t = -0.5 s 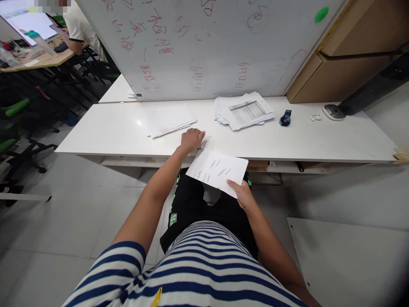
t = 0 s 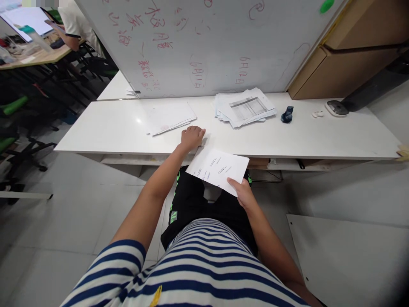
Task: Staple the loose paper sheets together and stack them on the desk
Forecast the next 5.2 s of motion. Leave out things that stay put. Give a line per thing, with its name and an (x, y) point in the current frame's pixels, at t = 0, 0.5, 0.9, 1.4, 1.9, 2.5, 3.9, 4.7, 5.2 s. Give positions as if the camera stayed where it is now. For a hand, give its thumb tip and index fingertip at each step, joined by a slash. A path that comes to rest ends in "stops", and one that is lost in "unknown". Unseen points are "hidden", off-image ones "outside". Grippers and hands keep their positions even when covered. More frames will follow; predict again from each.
white sheet with short text lines: (218, 168) (219, 167) (219, 168) (231, 169) (236, 170) (227, 136) (173, 119) stops
sheet with printed gray table: (249, 107) (249, 107) (249, 107) (249, 107) (249, 107) (249, 107) (244, 109) (227, 137) (231, 144)
left hand: (203, 130)/(202, 132) (204, 132)/(203, 133) (204, 133)/(203, 133) (203, 130)/(201, 134) (202, 131)/(201, 133) (202, 134)/(202, 133) (203, 133)/(201, 134) (197, 123)/(197, 131) (199, 126)/(201, 131)
right hand: (226, 178)/(227, 174) (228, 177)/(228, 174) (226, 178)/(227, 175) (242, 179)/(241, 175) (248, 179)/(248, 175) (239, 148)/(241, 143) (235, 120)/(235, 120) (215, 159)/(214, 148) (225, 160)/(216, 147)

